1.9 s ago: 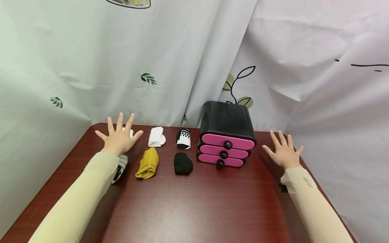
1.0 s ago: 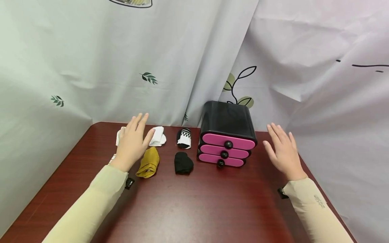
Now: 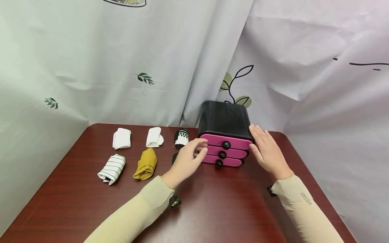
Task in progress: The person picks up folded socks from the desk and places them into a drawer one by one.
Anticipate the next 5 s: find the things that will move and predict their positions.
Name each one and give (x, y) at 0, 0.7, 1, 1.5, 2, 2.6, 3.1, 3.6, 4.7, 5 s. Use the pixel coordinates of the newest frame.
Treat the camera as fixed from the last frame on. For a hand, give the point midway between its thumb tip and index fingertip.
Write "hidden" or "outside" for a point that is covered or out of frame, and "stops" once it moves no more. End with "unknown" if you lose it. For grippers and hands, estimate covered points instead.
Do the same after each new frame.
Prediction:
pink drawer with black knob: (226, 142) (226, 142) (226, 142) (226, 142) (226, 146) (227, 151) (228, 156) (228, 161) stops
left hand: (205, 146) (220, 146) (223, 145) (224, 145) (225, 151) (227, 162) (227, 169) (227, 180) (213, 187) (189, 171)

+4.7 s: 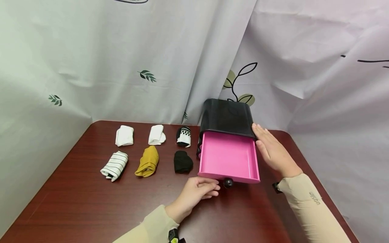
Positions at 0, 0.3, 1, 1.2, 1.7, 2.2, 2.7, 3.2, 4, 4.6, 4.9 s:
folded black socks: (183, 162) (183, 162) (184, 163) (185, 163) (185, 162) (183, 160) (184, 154) (190, 146) (221, 145) (238, 154) (241, 158)
left hand: (215, 186) (191, 169) (178, 158) (177, 161) (178, 160) (178, 157) (179, 150) (183, 139) (213, 138) (231, 146) (235, 150)

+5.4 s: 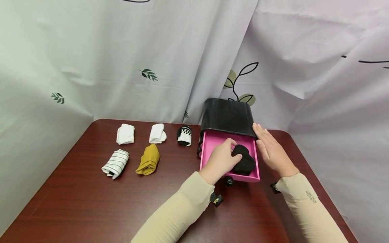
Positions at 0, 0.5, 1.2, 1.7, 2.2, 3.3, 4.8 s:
folded mustard yellow socks: (148, 161) (148, 161) (148, 161) (148, 161) (148, 161) (151, 159) (157, 151)
left hand: (238, 151) (238, 153) (223, 144) (177, 132) (148, 138) (147, 160) (154, 149)

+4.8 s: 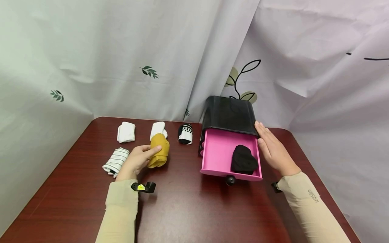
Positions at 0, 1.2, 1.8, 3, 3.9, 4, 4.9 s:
folded mustard yellow socks: (159, 151) (186, 144) (210, 142) (228, 151) (223, 151) stops
left hand: (155, 147) (182, 142) (207, 139) (226, 144) (222, 149) (221, 148) (224, 189)

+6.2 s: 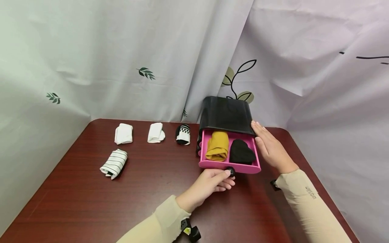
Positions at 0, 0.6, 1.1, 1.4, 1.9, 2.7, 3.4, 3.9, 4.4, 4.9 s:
pink drawer with black knob: (229, 155) (229, 150) (228, 143) (227, 139) stops
pink drawer with black knob: hidden hidden (228, 150) (228, 150) (228, 150) (228, 150) (223, 147) (223, 148) (224, 153) (224, 161)
left hand: (231, 178) (231, 165) (229, 152) (228, 146) (226, 143) (221, 145) (221, 152) (222, 152) (223, 161) (223, 174)

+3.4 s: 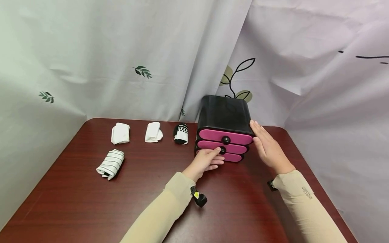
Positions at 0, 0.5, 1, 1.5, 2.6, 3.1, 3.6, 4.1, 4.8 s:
pink drawer with black knob: (222, 147) (222, 149) (223, 154) (223, 161) (222, 171) stops
left hand: (220, 152) (221, 152) (222, 161) (222, 175) (220, 201) (208, 207) (176, 177) (130, 145) (101, 153)

